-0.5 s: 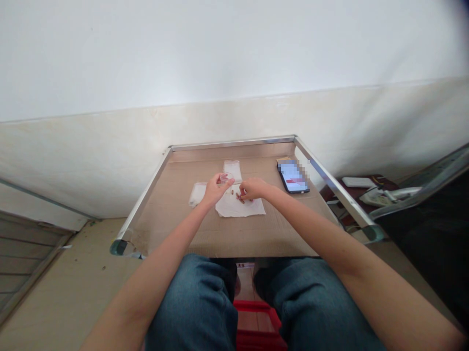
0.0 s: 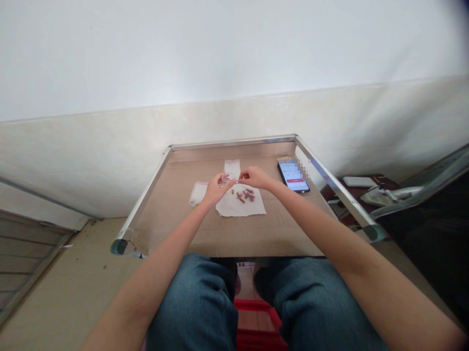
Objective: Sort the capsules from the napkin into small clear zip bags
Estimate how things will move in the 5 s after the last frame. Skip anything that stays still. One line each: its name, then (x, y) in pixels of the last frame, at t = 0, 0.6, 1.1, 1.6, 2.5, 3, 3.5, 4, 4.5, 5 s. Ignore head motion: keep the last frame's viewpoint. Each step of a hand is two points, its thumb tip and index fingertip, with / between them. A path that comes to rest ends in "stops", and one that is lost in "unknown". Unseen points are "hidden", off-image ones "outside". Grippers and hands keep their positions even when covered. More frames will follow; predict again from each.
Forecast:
small reddish capsule: (232, 192) (232, 192) (233, 191) (234, 182) hidden hidden hidden hidden hidden hidden
left hand: (234, 181)/(230, 177) (235, 182)/(231, 178) (228, 177)/(225, 175) (228, 177)/(226, 175) (233, 176)/(236, 178) (238, 178)/(241, 179) (236, 178)/(235, 179) (233, 176)/(232, 175) (225, 172)/(225, 173) (227, 173)/(226, 175)
right hand: (240, 181)/(241, 182) (233, 174)/(234, 175) (234, 194)/(233, 188) (234, 186)/(235, 184) (237, 175)/(233, 174) (236, 176)/(240, 178) (236, 179)/(239, 181) (238, 175)/(241, 178) stops

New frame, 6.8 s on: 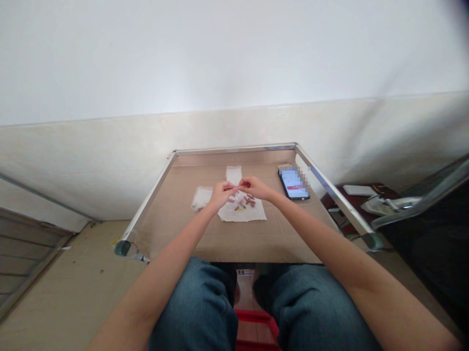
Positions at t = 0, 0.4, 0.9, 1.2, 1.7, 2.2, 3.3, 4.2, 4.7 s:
small clear zip bag: (237, 199) (237, 199) (236, 199) (235, 199) (234, 198) (234, 197) (233, 192) (209, 194) (207, 197)
left hand: (240, 188)/(238, 190) (238, 187)/(236, 189) (239, 188)/(236, 189) (239, 189)/(233, 185) (239, 189)/(232, 186) (238, 187)/(233, 184) (228, 176)/(226, 168) (209, 189)/(205, 183) (204, 194)/(201, 190)

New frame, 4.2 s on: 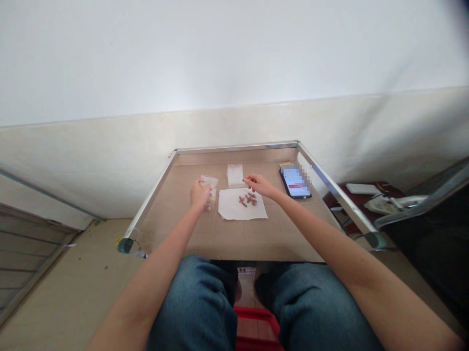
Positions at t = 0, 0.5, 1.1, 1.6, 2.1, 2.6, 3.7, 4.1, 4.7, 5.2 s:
left hand: (210, 188)/(206, 181) (205, 192)/(202, 188) (219, 195)/(210, 183) (216, 193)/(208, 186) (227, 190)/(227, 184) (238, 191)/(238, 187) (238, 191)/(238, 187) (230, 173)/(232, 171) (229, 177)/(226, 174) (232, 186)/(233, 171)

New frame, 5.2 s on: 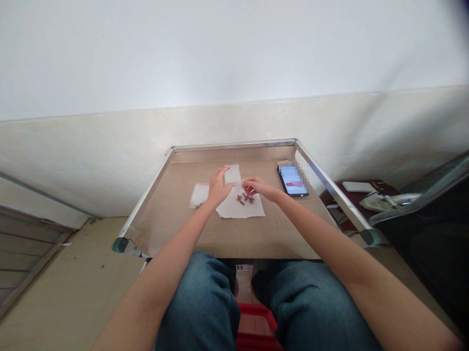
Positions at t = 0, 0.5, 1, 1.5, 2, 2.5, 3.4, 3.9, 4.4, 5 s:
small clear zip bag: (234, 179) (238, 186) (237, 186) (236, 186) (231, 190) stops
left hand: (230, 184)/(231, 169) (250, 197)/(243, 174) (249, 193)/(240, 174) (248, 192)/(240, 177) (237, 196)/(234, 182) stops
right hand: (244, 185)/(244, 188) (241, 185)/(244, 187) (240, 184)/(244, 187) (242, 182)/(246, 188) (240, 198)/(239, 197) (237, 197)/(239, 197) (240, 199)/(244, 199) stops

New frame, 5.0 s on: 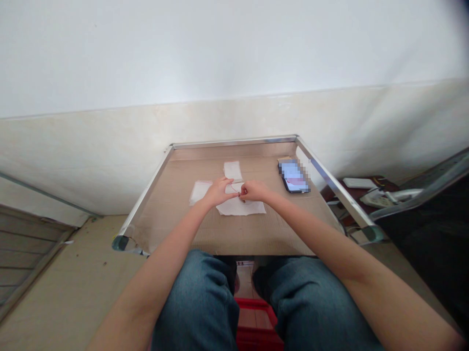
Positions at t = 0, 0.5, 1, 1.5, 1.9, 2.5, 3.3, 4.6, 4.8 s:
right hand: (243, 198)/(244, 198) (240, 187)/(241, 191) (241, 187)/(241, 187) (242, 199)/(242, 196) (243, 198)/(243, 199) (241, 190)/(242, 192) (250, 213)/(254, 210) (246, 195)/(248, 196) (244, 188)/(246, 190)

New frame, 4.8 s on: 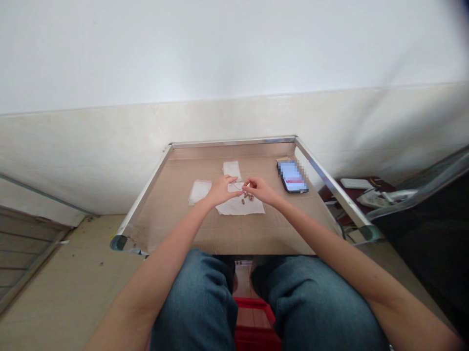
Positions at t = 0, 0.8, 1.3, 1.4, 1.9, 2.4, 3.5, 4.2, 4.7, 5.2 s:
left hand: (242, 193)/(239, 180) (238, 191)/(235, 178) (239, 191)/(236, 178) (239, 191)/(235, 178) (239, 191)/(235, 177) (243, 189)/(239, 176) (235, 186)/(240, 170) (239, 183)/(238, 183) (238, 182)/(240, 177) (232, 179)/(233, 174)
right hand: (243, 188)/(245, 190) (245, 196)/(245, 194) (246, 204)/(243, 199) (246, 205)/(243, 200) (245, 204)/(243, 200) (243, 183)/(243, 180) (243, 184)/(241, 182) (243, 184)/(242, 184) (244, 182)/(243, 183) (247, 179)/(246, 178)

